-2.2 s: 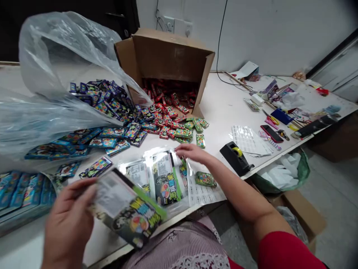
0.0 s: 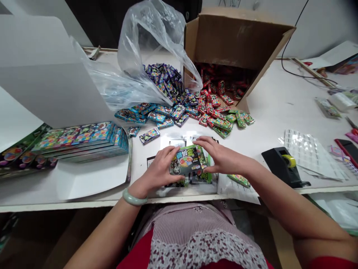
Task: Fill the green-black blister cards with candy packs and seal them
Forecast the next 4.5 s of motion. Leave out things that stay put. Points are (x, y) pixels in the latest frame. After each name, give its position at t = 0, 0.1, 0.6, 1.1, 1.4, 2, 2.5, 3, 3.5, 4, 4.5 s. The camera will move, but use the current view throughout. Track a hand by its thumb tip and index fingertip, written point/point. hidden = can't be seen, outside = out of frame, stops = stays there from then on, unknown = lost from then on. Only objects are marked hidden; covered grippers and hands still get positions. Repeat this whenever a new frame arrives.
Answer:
green-black blister card: (185, 162) (184, 159) (173, 156) (168, 154) (171, 156) (182, 163) (181, 160) (172, 158) (166, 155) (173, 156) (175, 164)
red candy pack: hidden hidden (215, 111) (211, 115) (205, 141) (200, 157) (196, 156) hidden hidden hidden hidden
purple candy pack: (181, 120) (181, 120) (181, 120) (181, 120) (181, 120) (181, 120) (181, 120) (181, 120) (180, 125) (191, 149) (195, 158)
left hand: (182, 177)/(181, 147) (180, 174)/(177, 146) (171, 168)/(167, 144) (168, 164)/(161, 141) (171, 168)/(165, 144) (179, 178)/(177, 150) (178, 175)/(173, 148) (170, 173)/(163, 146) (168, 169)/(157, 144) (173, 172)/(165, 144) (175, 181)/(171, 150)
right hand: (206, 171)/(193, 144) (201, 166)/(194, 140) (213, 114)/(217, 111) (215, 111)/(215, 110) (211, 138)/(214, 133) (196, 146)/(198, 144) (199, 144)/(196, 143) (184, 123)/(184, 120) (180, 131)/(181, 123) (201, 159)/(188, 146) (201, 171)/(192, 156)

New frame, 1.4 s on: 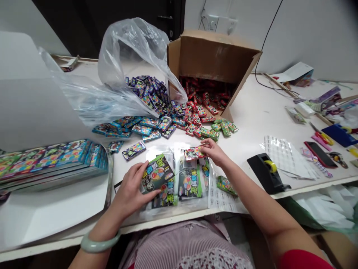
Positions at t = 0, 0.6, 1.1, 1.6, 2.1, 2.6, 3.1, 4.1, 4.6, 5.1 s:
green-black blister card: (157, 173) (170, 180) (169, 178) (158, 176) (152, 173) (160, 173) (162, 183) (156, 183) (161, 184) (150, 185)
red candy pack: (194, 153) (188, 173) (184, 171) hidden hidden hidden hidden hidden hidden hidden
purple candy pack: (168, 132) (168, 132) (168, 132) (168, 132) (168, 137) (179, 164) (183, 174) hidden hidden hidden
left hand: (158, 187)/(151, 161) (168, 197)/(164, 166) (166, 195)/(160, 165) (157, 193)/(149, 164) (154, 189)/(142, 162) (160, 192)/(151, 161) (163, 202)/(157, 168) (159, 198)/(150, 169) (161, 201)/(154, 171) (151, 202)/(140, 171)
right hand: (199, 150)/(202, 145) (183, 160)/(185, 158) (186, 159)/(183, 158) (171, 136)/(172, 132) (167, 144)/(168, 135) (189, 175)/(175, 162) (189, 188)/(179, 172) (169, 165)/(165, 158) (171, 167)/(170, 156) (151, 140)/(151, 138)

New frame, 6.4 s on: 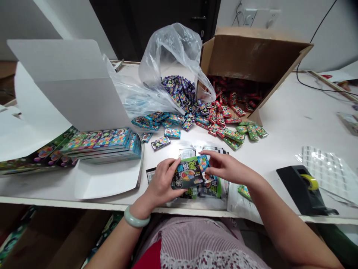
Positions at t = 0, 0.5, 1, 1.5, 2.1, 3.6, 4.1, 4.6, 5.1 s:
green-black blister card: (188, 173) (184, 168) (190, 203) (187, 205) (183, 205) (192, 199) (187, 199) (186, 202) (88, 132)
left hand: (183, 187)/(181, 160) (187, 185)/(176, 156) (186, 190)/(182, 169) (182, 178)/(182, 177) (179, 184)/(178, 184) (186, 175)/(186, 173) (183, 174)/(184, 174) (187, 186)/(183, 172) (84, 147)/(91, 134)
right hand: (207, 170)/(198, 155) (195, 174)/(191, 155) (205, 178)/(203, 173) (196, 180)/(200, 180) (192, 186)/(194, 185) (229, 164)/(229, 164) (188, 170)/(190, 172) (185, 174)/(190, 176) (188, 171)/(188, 172)

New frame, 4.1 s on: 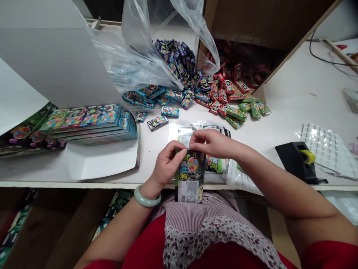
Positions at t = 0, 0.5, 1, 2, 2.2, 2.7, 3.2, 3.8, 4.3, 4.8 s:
green-black blister card: (190, 176) (189, 178) (60, 100) hidden hidden hidden hidden hidden hidden hidden
sheet of sealing stickers: (242, 176) (242, 176) (242, 176) (242, 176) (242, 176) (282, 159) (285, 157) (288, 161) stops
left hand: (185, 152)/(186, 151) (189, 163)/(184, 149) (59, 120)/(66, 103) (201, 155)/(198, 140) (219, 149)/(220, 140) (243, 143)/(246, 135) (249, 138)/(249, 135) (252, 142)/(250, 142) (252, 145)/(247, 146) (255, 148)/(252, 146)
right hand: (190, 147)/(192, 149) (187, 151)/(192, 154) (190, 149)/(190, 149) (222, 139)/(224, 126) (258, 148)/(258, 141) (268, 151)/(272, 143) (270, 151)/(270, 148) (271, 153)/(267, 153) (270, 153)/(269, 155) (265, 153)/(265, 156)

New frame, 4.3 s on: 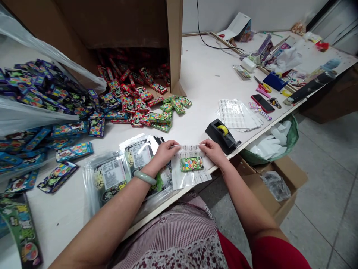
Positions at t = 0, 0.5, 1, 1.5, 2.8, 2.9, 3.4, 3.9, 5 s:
sheet of sealing stickers: (190, 166) (190, 166) (189, 166) (189, 168) (189, 167) (189, 167) (188, 167) (189, 166) (183, 178)
left hand: (181, 147)/(179, 149) (183, 149)/(182, 148) (184, 147)/(181, 147) (183, 149)/(182, 149) (180, 148)/(178, 149) (180, 148)/(178, 151) (178, 147)/(177, 150) (177, 148)/(176, 150) (144, 186)/(126, 165)
right hand: (199, 146)/(200, 147) (193, 149)/(197, 150) (194, 148)/(197, 151) (191, 150)/(196, 151) (193, 151)/(195, 145) (194, 151)/(194, 148) (199, 153)/(197, 146) (201, 148)/(200, 141) (138, 162)/(134, 154)

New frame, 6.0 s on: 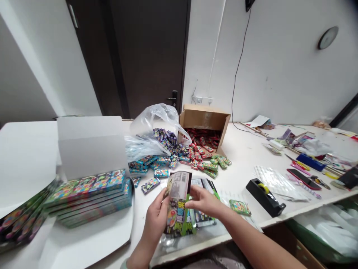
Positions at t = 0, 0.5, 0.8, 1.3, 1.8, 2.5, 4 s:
green-black blister card: (178, 203) (182, 201) (185, 212) (197, 224) (195, 217) (193, 216) (198, 219)
left hand: (169, 197)/(169, 189) (180, 206)/(181, 203) (176, 189)/(175, 185) (186, 203)/(184, 192) (184, 193)/(185, 190) (187, 191)/(187, 194) (185, 192)/(183, 191)
right hand: (185, 205)/(184, 191) (189, 197)/(195, 199) (189, 212)/(195, 211) (201, 198)/(200, 187) (199, 190)/(196, 187) (198, 192)/(198, 194) (246, 195)/(245, 194)

